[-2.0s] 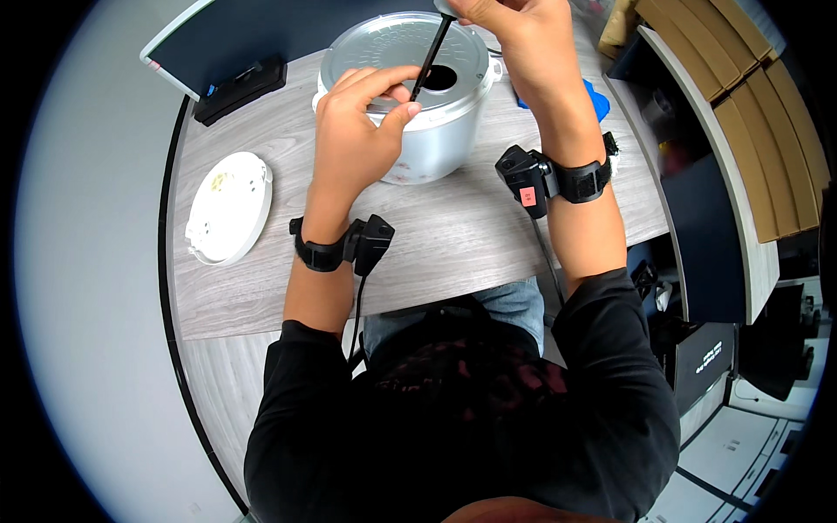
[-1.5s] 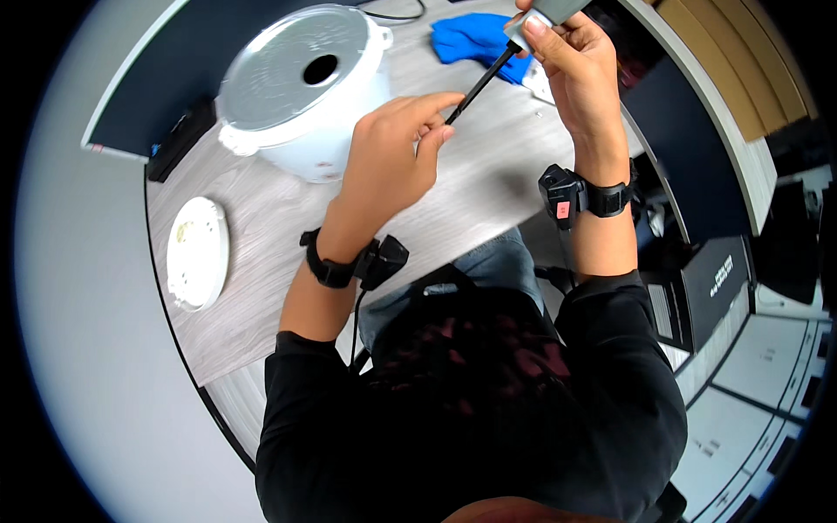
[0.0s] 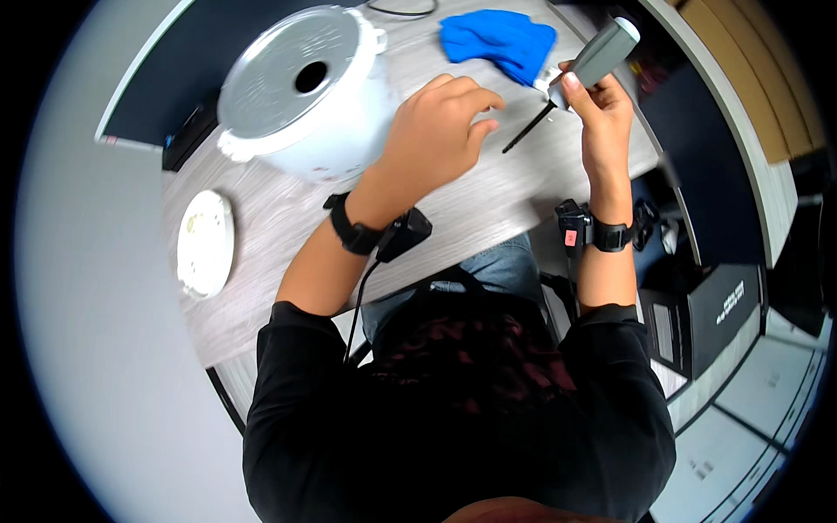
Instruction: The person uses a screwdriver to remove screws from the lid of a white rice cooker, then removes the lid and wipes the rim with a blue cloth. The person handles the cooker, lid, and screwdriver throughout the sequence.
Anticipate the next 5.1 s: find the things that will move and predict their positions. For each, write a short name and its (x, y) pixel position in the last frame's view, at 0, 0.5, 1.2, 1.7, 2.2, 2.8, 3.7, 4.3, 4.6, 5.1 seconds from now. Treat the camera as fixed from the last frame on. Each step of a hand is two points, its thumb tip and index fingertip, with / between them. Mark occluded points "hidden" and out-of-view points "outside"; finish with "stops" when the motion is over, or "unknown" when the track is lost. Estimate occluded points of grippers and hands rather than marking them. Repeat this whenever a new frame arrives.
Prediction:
grey-handled screwdriver: (565, 92) (333, 130) (338, 87) (278, 23) (265, 31) (265, 40) (254, 32) (252, 29) (250, 33) (273, 14)
white rice cooker: (309, 94) (301, 110) (309, 109) (311, 111) (311, 111) (302, 109) (302, 96) (309, 100) (306, 103) (302, 105)
left hand: (487, 123)/(494, 108) (264, 148)/(239, 116) (341, 155)/(290, 119) (320, 108)/(319, 93) (312, 98)/(319, 94) (315, 99)/(325, 88) (340, 100)/(321, 105) (313, 110)/(312, 108) (312, 104)/(309, 100) (319, 101)/(314, 96)
right hand: (559, 73)/(559, 66) (305, 138)/(301, 109) (305, 82)/(322, 69) (240, 1)/outside (230, 12)/(256, 4) (245, 47)/(233, 20) (222, 76)/(251, 23) (229, 69)/(241, 39) (241, 37)/(228, 15) (232, 65)/(246, 20)

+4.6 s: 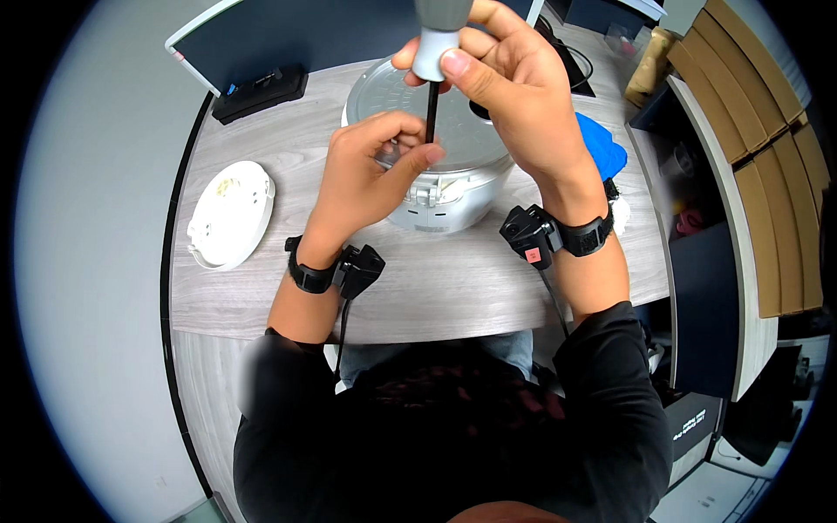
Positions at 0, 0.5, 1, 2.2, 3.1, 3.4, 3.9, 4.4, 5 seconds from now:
grey-handled screwdriver: (435, 55) (463, 51) (453, 45) (449, 45) (439, 57) (449, 55) stops
left hand: (432, 148)/(431, 142) (441, 150)/(436, 141) (445, 154)/(440, 146) (425, 167)/(432, 154) (422, 168)/(422, 160) stops
right hand: (431, 55)/(417, 18) (401, 75)/(423, 33) (413, 58)/(419, 32) (430, 57)/(437, 15) (428, 61)/(429, 18) (431, 54)/(433, 9) (428, 41)/outside (431, 44)/outside (428, 42)/outside

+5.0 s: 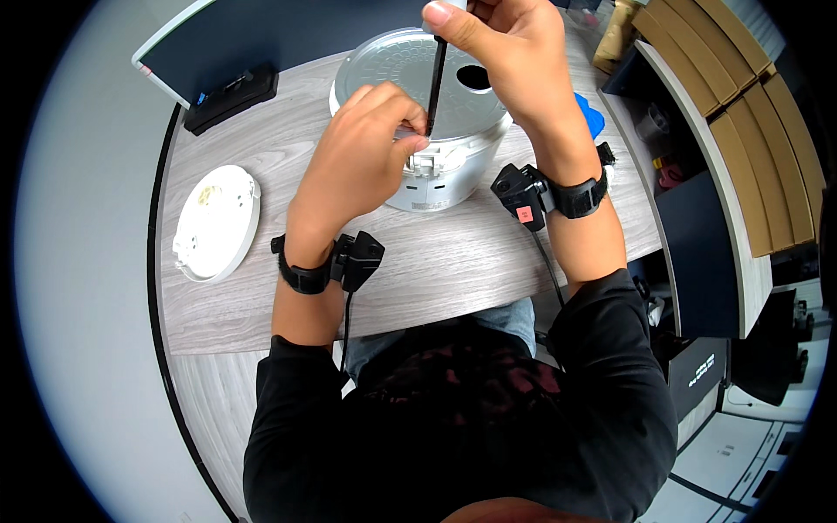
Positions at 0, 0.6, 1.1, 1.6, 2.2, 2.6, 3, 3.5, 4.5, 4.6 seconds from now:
grey-handled screwdriver: (445, 22) (430, 28) (444, 27) (450, 30) (465, 33) (465, 36) (462, 35) (483, 39) (651, 170) (651, 170)
left hand: (419, 141)/(415, 133) (417, 139)/(408, 129) (416, 131)/(407, 123) (420, 122)/(405, 119) (431, 120)/(405, 117) (421, 130)/(401, 119) (418, 139)/(414, 125) (423, 128)/(422, 124) (569, 195)/(565, 195) (569, 194)/(565, 194)
right hand: (422, 14)/outside (413, 11)/outside (431, 7)/outside (439, 6)/outside (460, 5)/outside (462, 7)/outside (458, 7)/outside (491, 4)/outside (655, 162)/(665, 149) (654, 162)/(664, 149)

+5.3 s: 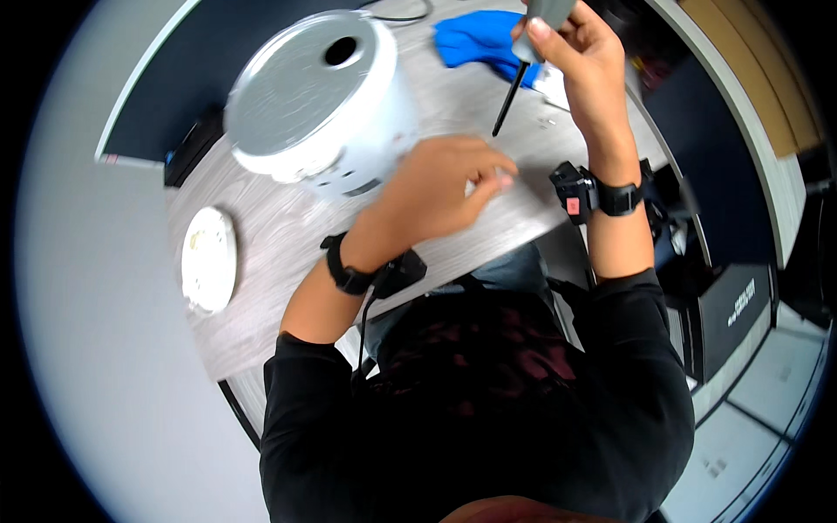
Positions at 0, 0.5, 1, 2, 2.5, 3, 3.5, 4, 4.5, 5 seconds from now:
grey-handled screwdriver: (530, 47) (338, 127) (389, 71) (279, 20) (271, 28) (271, 28) (273, 28) (270, 19) (263, 14) (278, 5)
left hand: (499, 180)/(503, 172) (262, 157)/(248, 120) (305, 151)/(286, 126) (323, 84)/(334, 66) (326, 87)/(331, 75) (325, 89)/(334, 80) (315, 87)/(332, 70) (323, 87)/(329, 82) (323, 86)/(329, 79) (326, 86)/(324, 75)
right hand: (526, 25)/(525, 8) (318, 143)/(304, 101) (362, 66)/(348, 44) outside (231, 14)/outside (232, 26)/outside (255, 25)/outside (261, 21)/outside (247, 22)/(246, 8) (262, 33)/outside

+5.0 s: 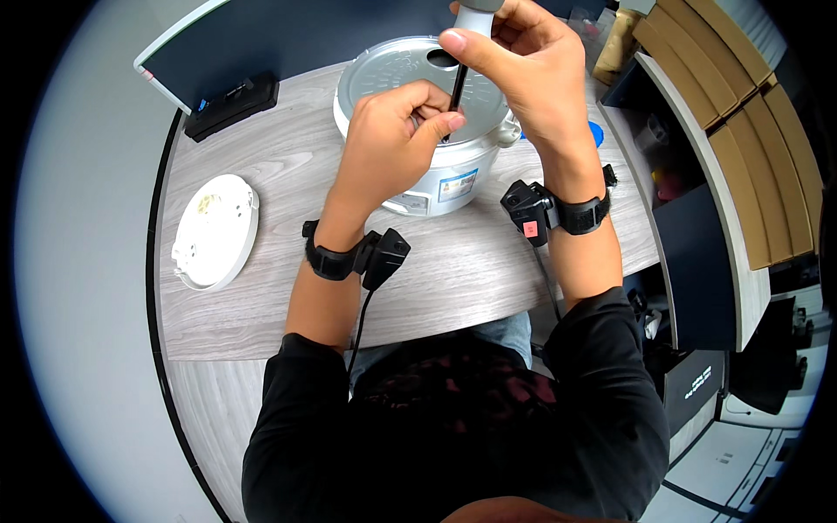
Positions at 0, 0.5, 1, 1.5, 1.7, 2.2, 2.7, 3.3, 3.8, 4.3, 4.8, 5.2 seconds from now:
grey-handled screwdriver: (472, 27) (476, 30) (466, 30) (473, 30) (473, 29) (475, 31) (474, 34) (532, 61) (649, 163) (649, 189) (646, 190) (634, 168)
small metal screw: (445, 141) (444, 140) (444, 140) hidden hidden hidden (447, 135) hidden hidden (578, 213) (579, 217) (594, 228)
left hand: (457, 118)/(456, 107) (456, 116)/(457, 112) (458, 120)/(461, 111) (456, 122)/(457, 113) (457, 123)/(454, 116) (451, 135)/(456, 108) (447, 142)/(462, 109) (478, 146)/(484, 125) (568, 212)/(564, 201) (570, 222)/(569, 218) (577, 225)/(575, 213) (529, 239)/(540, 219)
right hand: (446, 42)/(459, 12) (459, 37)/(468, 10) (465, 31)/outside (475, 23)/outside (454, 26)/(458, 2) (480, 18)/outside (474, 24)/outside (567, 33)/outside (667, 158)/(674, 136) (653, 189)/(662, 175) (648, 191)/(659, 175) (638, 162)/(640, 137)

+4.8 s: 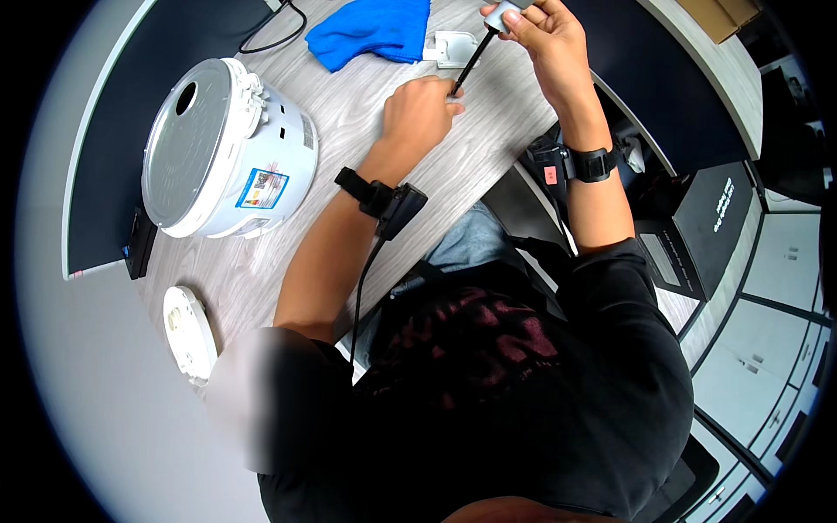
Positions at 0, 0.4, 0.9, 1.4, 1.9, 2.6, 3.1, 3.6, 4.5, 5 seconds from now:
grey-handled screwdriver: (501, 18) (428, 13) (208, 190) (234, 143) (218, 84) (128, 122) (120, 143) (113, 145) (115, 139) (119, 127)
small metal screw: (452, 97) (437, 113) hidden hidden hidden hidden hidden hidden hidden hidden
left hand: (460, 105)/(451, 94) (372, 179)/(367, 152) (171, 216)/(150, 203) (206, 224)/(181, 206) (225, 201)/(204, 184) (202, 173)/(207, 159) (207, 174)/(207, 167) (204, 177)/(207, 168) (198, 169)/(201, 159) (197, 170)/(207, 155)
right hand: (503, 17)/outside (419, 4)/outside (204, 209)/(186, 174) (219, 157)/(207, 126) (188, 91)/(188, 66) (99, 120)/(97, 86) (95, 147)/(87, 106) (99, 177)/(83, 111) (107, 166)/(105, 132) (109, 153)/(111, 139)

